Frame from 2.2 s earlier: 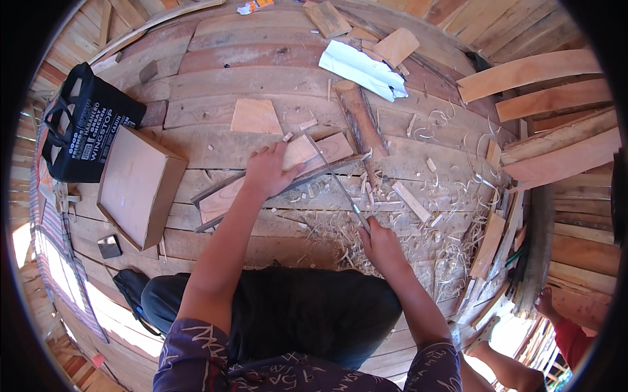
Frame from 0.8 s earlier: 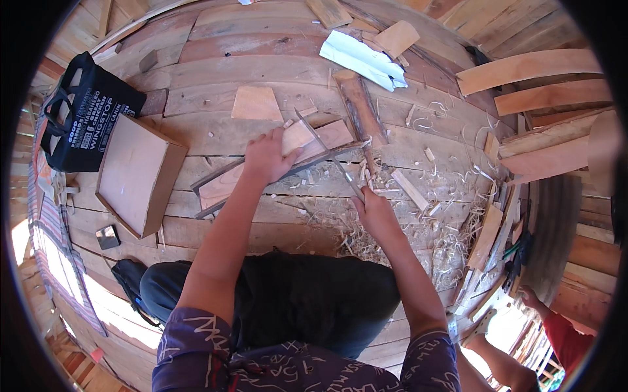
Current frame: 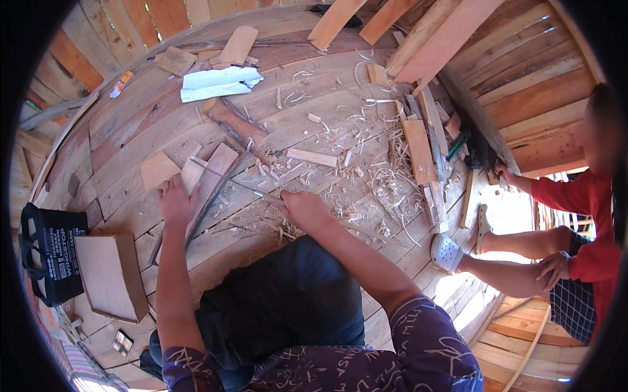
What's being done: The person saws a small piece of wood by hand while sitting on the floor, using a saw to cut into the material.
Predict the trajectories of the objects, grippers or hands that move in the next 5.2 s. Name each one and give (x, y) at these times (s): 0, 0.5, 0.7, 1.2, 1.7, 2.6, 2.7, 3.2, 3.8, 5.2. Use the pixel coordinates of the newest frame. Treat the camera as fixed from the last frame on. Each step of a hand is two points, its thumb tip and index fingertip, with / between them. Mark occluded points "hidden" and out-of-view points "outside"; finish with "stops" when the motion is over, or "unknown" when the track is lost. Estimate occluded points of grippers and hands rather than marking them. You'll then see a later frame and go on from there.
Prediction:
small pale wooden block: (190, 176) (176, 224) (182, 219) (183, 238) (188, 241) (169, 259) (167, 261) (169, 262) (175, 257) (203, 178)
long-handled machete knife: (263, 195) (281, 217) (296, 225) (374, 198) (404, 242) (403, 232) stops
hand saw with dark handle: (479, 145) (479, 145) (479, 145) (479, 145) (479, 145) (410, 169) (409, 169) (407, 171) (419, 180) (198, 176)
left hand: (197, 185)/(179, 177) (184, 244)/(164, 223) (196, 250)/(178, 230) (189, 259)/(168, 235) (192, 265)/(174, 241) (175, 278)/(161, 265) (175, 279)/(159, 264) (175, 283)/(159, 267) (179, 279)/(163, 262) (212, 186)/(190, 176)
right hand: (277, 205)/(287, 202) (294, 218)/(303, 210) (311, 217)/(324, 211) (370, 200)/(379, 205) (396, 254)/(403, 251) (456, 179)/(456, 167) (457, 183)/(458, 172) (453, 189)/(466, 184) (463, 197)/(463, 202) (315, 199)/(320, 201)

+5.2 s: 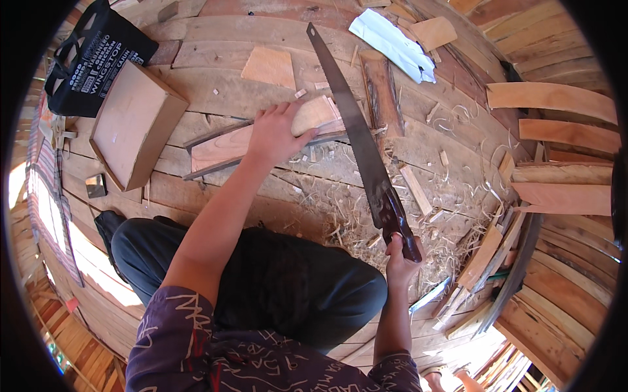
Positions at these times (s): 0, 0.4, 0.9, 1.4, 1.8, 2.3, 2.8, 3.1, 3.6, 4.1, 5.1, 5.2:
hand saw with dark handle: (365, 152) (372, 155) (380, 145) (373, 151) (375, 151) (374, 155) (371, 154) (373, 152) (373, 148) (383, 158) (380, 192) (379, 192)
right hand: (396, 234)/(396, 238) (396, 235)/(396, 242) (409, 236)/(408, 241) (399, 238)/(402, 245) (404, 234)/(408, 243) (389, 246)/(393, 255) (398, 240)/(399, 249) (395, 233)/(397, 243) (399, 222)/(402, 232) (387, 241)/(388, 249) (404, 275)/(406, 281) (404, 274)/(407, 281)

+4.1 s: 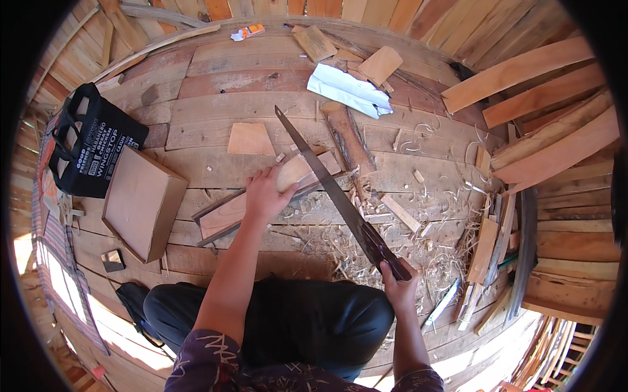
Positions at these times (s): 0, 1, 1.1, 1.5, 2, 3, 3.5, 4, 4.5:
hand saw with dark handle: (341, 201) (359, 221) (359, 220) (360, 217) (359, 218) (362, 214) (364, 188) (336, 198) (336, 201)
right hand: (382, 263)/(385, 270) (405, 287)/(408, 292) (404, 286)/(409, 292) (406, 282)/(411, 290) (404, 286)/(407, 287) (411, 278)/(415, 281) (408, 263)/(407, 270) (380, 249)/(381, 253) (383, 252)/(387, 258)

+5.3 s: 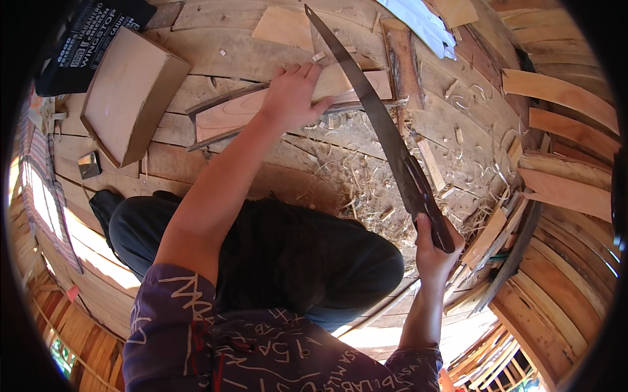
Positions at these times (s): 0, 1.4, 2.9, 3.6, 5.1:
hand saw with dark handle: (387, 132) (390, 137) (383, 123) (387, 142) (383, 120)
right hand: (419, 214)/(420, 224) (427, 223)/(427, 228) (411, 199)/(413, 209) (419, 233)/(419, 234) (416, 210)/(417, 213)

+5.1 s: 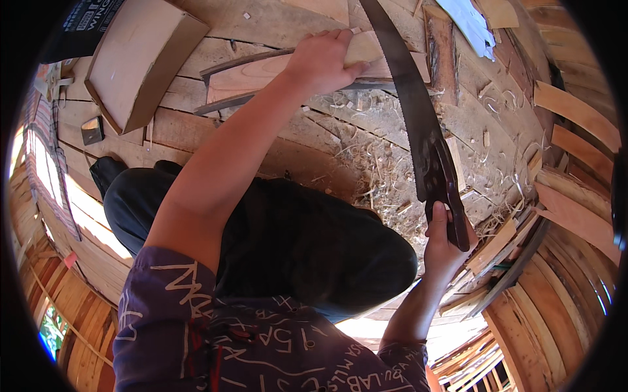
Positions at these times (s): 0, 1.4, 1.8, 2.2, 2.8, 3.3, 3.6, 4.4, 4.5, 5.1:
hand saw with dark handle: (417, 110) (423, 122) (421, 117) (419, 110) (429, 138) (434, 147) (431, 113) (499, 294) (493, 295) (477, 288)
left hand: (363, 64)/(352, 32) (364, 65)/(352, 33) (362, 63)/(350, 34) (364, 65)/(354, 34) (363, 66)/(351, 33) (365, 67)/(353, 34) (368, 64)/(354, 34) (348, 59)/(344, 33) stops
right hand: (439, 211)/(439, 215) (445, 226)/(447, 224) (450, 222)/(446, 234) (442, 212)/(442, 218) (452, 255)/(449, 260) (456, 260)/(454, 266) (457, 207)/(454, 214) (459, 321)/(449, 320) (460, 318)/(451, 315) (446, 307)/(437, 303)

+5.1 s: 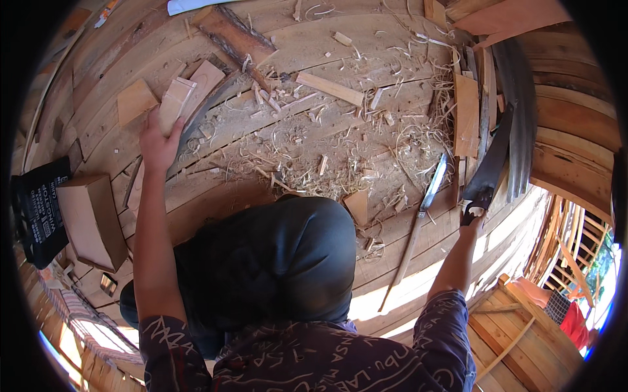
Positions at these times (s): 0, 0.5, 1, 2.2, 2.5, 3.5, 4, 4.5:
small pale wooden block: (174, 103) (183, 102) (199, 102) (193, 103) (194, 100) stops
long-handled machete knife: (421, 215) (421, 215) (418, 212) (325, 49) (249, 105) (240, 113) stops
left hand: (179, 117)/(162, 105) (193, 121)/(166, 102) (210, 129)/(178, 101) (208, 125)/(174, 103) stops
right hand: (487, 208)/(478, 210) (437, 219)/(450, 223) (414, 223)/(420, 223) (331, 68)/(334, 72) (267, 122)/(273, 116) (263, 130)/(267, 122) stops

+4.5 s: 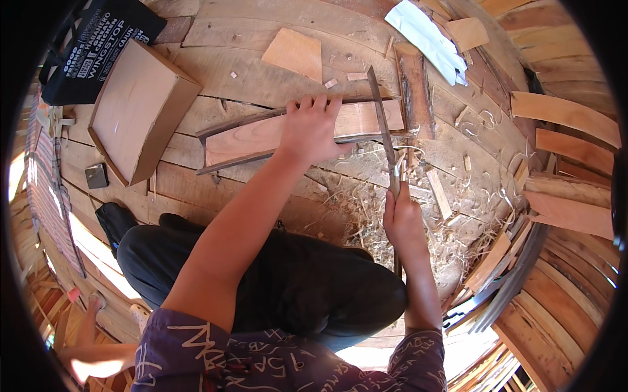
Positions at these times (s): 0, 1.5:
long-handled machete knife: (394, 172) (386, 144)
left hand: (344, 144)/(334, 99) (350, 132)/(337, 101)
right hand: (387, 195)/(394, 189) (386, 164)/(394, 156)

